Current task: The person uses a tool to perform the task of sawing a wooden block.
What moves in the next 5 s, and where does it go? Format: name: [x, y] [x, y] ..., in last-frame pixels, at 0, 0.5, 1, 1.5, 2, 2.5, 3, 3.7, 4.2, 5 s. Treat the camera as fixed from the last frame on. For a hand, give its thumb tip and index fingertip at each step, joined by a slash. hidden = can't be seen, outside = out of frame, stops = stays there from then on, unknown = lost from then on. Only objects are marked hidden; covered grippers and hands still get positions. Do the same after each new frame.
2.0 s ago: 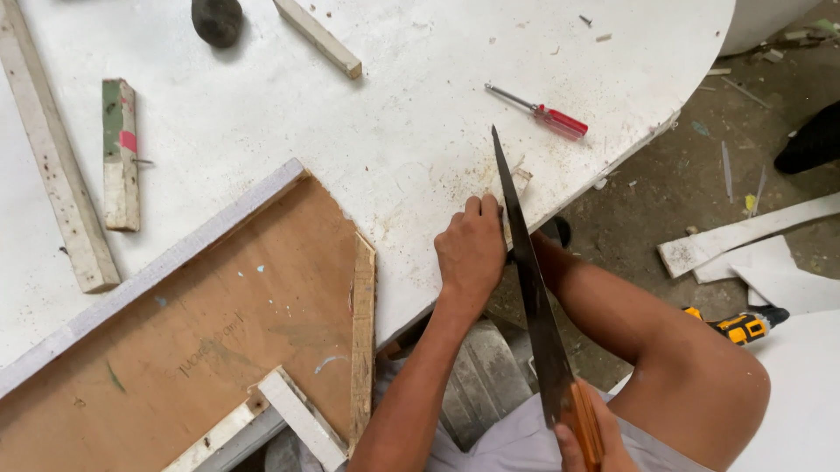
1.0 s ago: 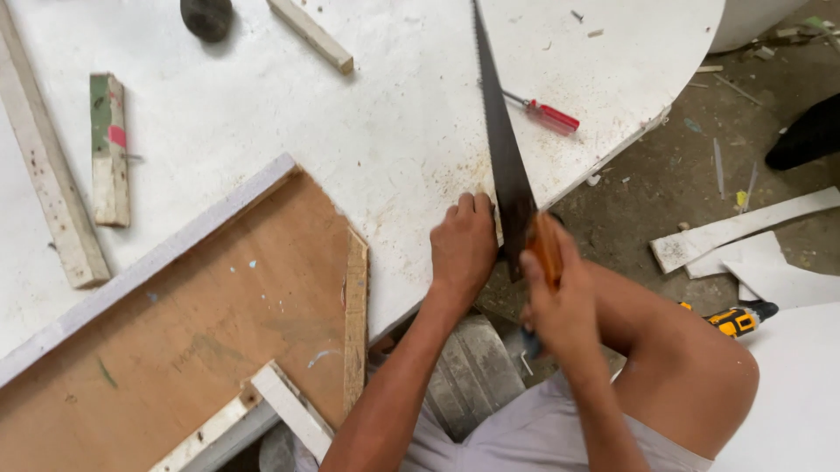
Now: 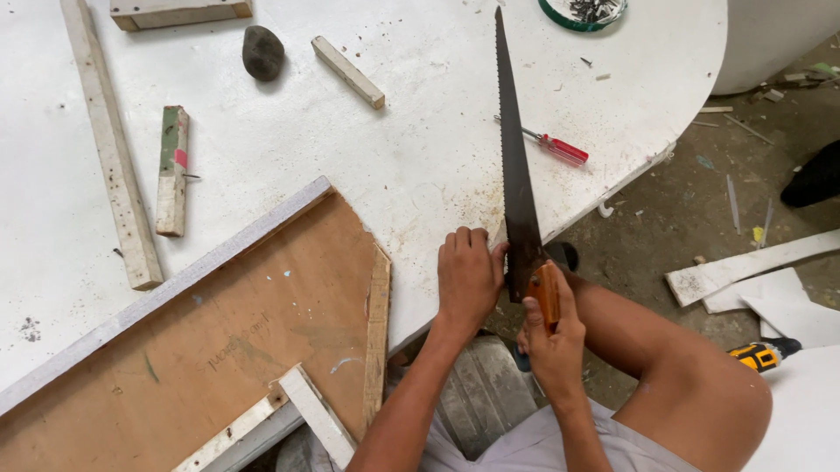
hand saw with orange handle: [518, 197] [579, 196] [542, 215] [530, 231] [530, 262] [524, 224] [523, 221] [528, 215] [547, 351] [544, 324]
small pale wooden block with saw cut: [499, 233] [508, 228] [503, 238] [504, 239] [509, 234] [511, 244] [512, 250] [514, 248] [514, 238] [518, 238]
left hand: [504, 242]/[488, 243] [506, 257]/[496, 229] [509, 251]/[497, 231] [509, 245]/[501, 238] [488, 240]/[492, 234] [493, 239]/[498, 238] [509, 232]/[498, 240] [511, 233]/[503, 244] [511, 233]/[502, 241] [516, 237]/[507, 245]
right hand: [529, 301]/[546, 262] [571, 319]/[591, 286] [552, 326]/[568, 287] [540, 321]/[554, 283] [539, 338]/[551, 293] [533, 288]/[545, 242] [514, 292]/[548, 231] [539, 279]/[554, 218] [575, 455]/[585, 398] [575, 418]/[581, 363]

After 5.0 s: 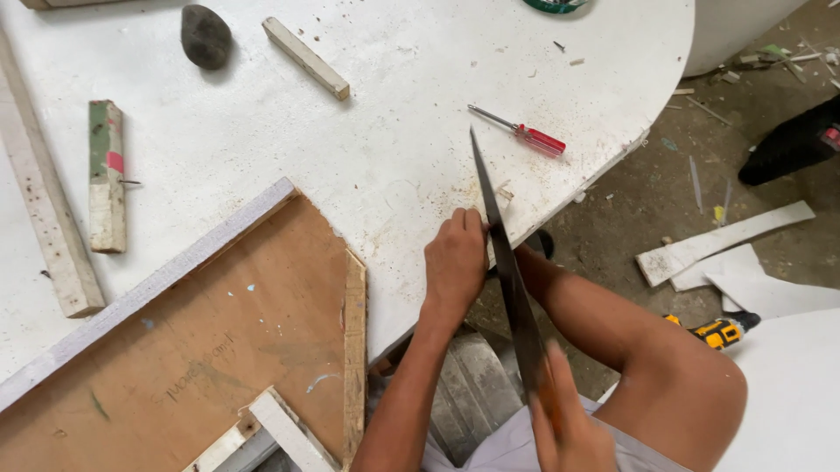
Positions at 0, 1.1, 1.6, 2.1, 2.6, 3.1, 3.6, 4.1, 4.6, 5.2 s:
hand saw with orange handle: [518, 312] [495, 209] [498, 204] [531, 342] [513, 292] [493, 204] [495, 216] [527, 331] [517, 207] [504, 221]
left hand: [487, 225]/[478, 233] [480, 224]/[468, 228] [479, 227]/[476, 236] [478, 222]/[473, 233] [481, 216]/[471, 228] [476, 227]/[473, 234] [469, 239]/[478, 234] [485, 222]/[474, 231] [494, 226]/[479, 231] [487, 234]/[478, 235]
right hand: [551, 404]/[556, 350] [513, 285]/[528, 227] [510, 259]/[527, 201] [558, 442]/[569, 377] [532, 379]/[549, 319] [508, 265]/[519, 202] [507, 286]/[523, 230] [538, 376]/[555, 320] [515, 284]/[542, 220] [510, 279]/[524, 220]

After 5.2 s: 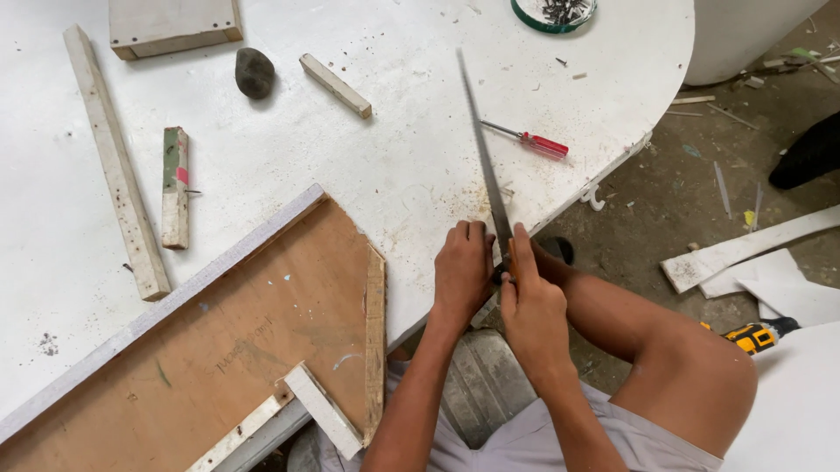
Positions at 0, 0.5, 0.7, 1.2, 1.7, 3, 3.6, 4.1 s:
hand saw with orange handle: [500, 220] [512, 174] [514, 179] [517, 180] [519, 176] [523, 172] [500, 189] [494, 206]
left hand: [490, 236]/[482, 237] [497, 248]/[485, 222] [496, 247]/[486, 218] [495, 246]/[485, 218] [495, 248]/[484, 219] [497, 248]/[484, 221] [492, 242]/[481, 223] [477, 219]/[468, 216]
right hand: [508, 274]/[518, 218] [523, 282]/[554, 240] [523, 283]/[550, 244] [522, 279]/[543, 253] [523, 280]/[544, 258] [520, 281]/[541, 263] [515, 279]/[534, 246] [514, 273]/[515, 215]

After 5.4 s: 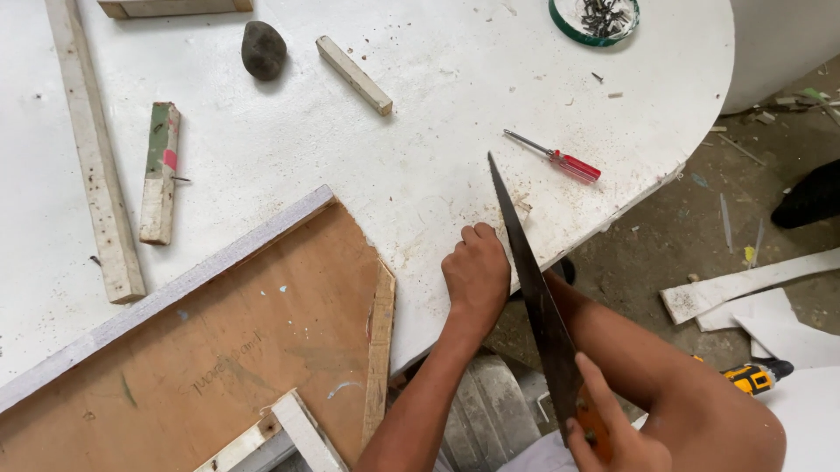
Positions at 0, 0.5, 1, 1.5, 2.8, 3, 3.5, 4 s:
hand saw with orange handle: [547, 328] [526, 250] [517, 212] [514, 210] [516, 236] [522, 285] [507, 212] [513, 206]
small pale wooden block with saw cut: [507, 236] [509, 247] [513, 248] [509, 245] [506, 256] [504, 244] [503, 249] [506, 237]
left hand: [482, 248]/[485, 246] [490, 239]/[486, 244] [497, 243]/[492, 248] [506, 237]/[497, 239] [500, 246]/[492, 252] [499, 240]/[489, 248] [503, 240]/[493, 248] [506, 239]/[496, 243]
right hand: [582, 427]/[593, 360] [545, 326]/[550, 259] [530, 283]/[533, 218] [527, 269]/[528, 205] [533, 288]/[531, 226] [546, 360]/[545, 294] [520, 257]/[517, 194] [522, 258]/[524, 197]

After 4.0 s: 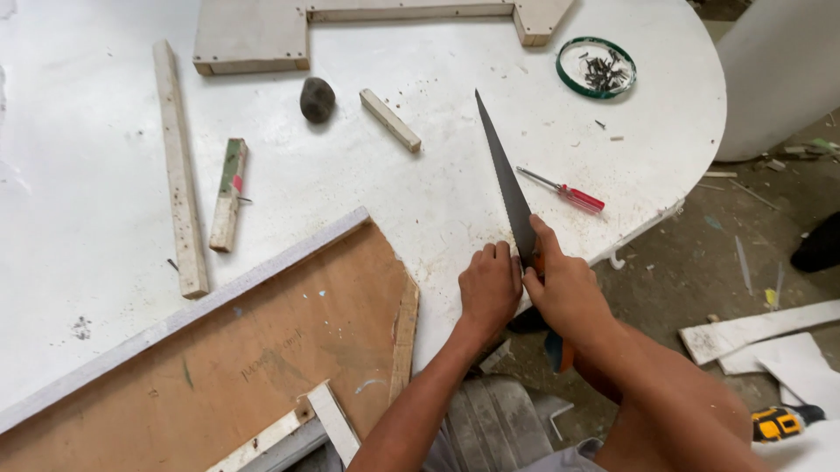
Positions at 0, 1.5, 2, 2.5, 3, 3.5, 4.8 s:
left hand: [516, 258]/[507, 262] [521, 290]/[509, 264] [519, 290]/[509, 262] [519, 284]/[506, 260] [506, 271]/[498, 251] [506, 266]/[497, 250] [517, 266]/[500, 255]
right hand: [530, 273]/[531, 218] [517, 263]/[526, 216] [529, 267]/[533, 214] [537, 263]/[534, 213] [530, 260]/[543, 207] [514, 280]/[552, 207] [528, 269]/[541, 230]

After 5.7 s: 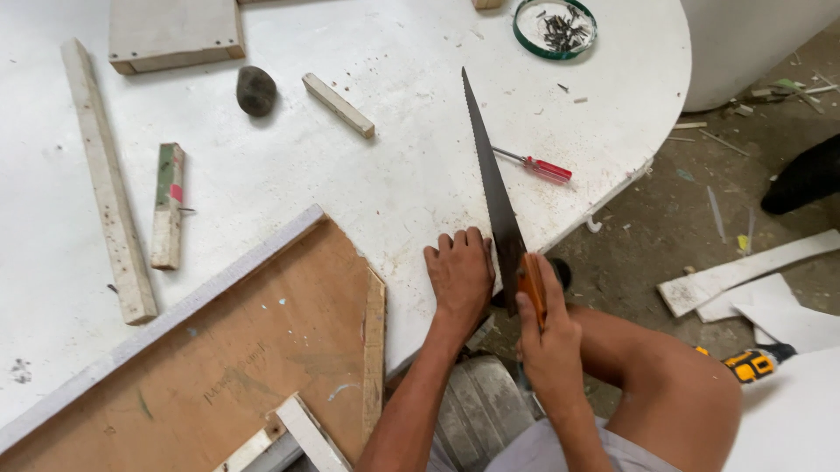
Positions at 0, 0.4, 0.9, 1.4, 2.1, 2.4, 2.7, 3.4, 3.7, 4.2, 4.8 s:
hand saw with orange handle: [505, 233] [504, 245] [515, 286] [501, 239] [496, 221] [527, 331] [497, 221] [529, 308] [513, 253] [534, 319] [540, 334]
small pale wooden block with saw cut: [492, 252] [489, 255] [492, 248] [489, 252] [486, 246] [492, 234] [490, 241] [493, 226] stops
left hand: [487, 239]/[476, 243] [482, 243]/[475, 248] [489, 249]/[477, 255] [486, 242]/[472, 249] [480, 236]/[471, 239] [469, 247]/[475, 245] [488, 240]/[477, 248] [487, 255]/[482, 228] [486, 260]/[487, 231] [492, 253]/[487, 231] [493, 253]/[489, 230]
right hand: [521, 296]/[536, 254] [523, 301]/[537, 261] [538, 357]/[551, 313] [514, 300]/[528, 256] [515, 275]/[526, 234] [553, 413]/[567, 366] [510, 261]/[520, 223] [549, 387]/[560, 336] [524, 311]/[539, 267] [557, 408]/[576, 360] [565, 421]/[585, 377]

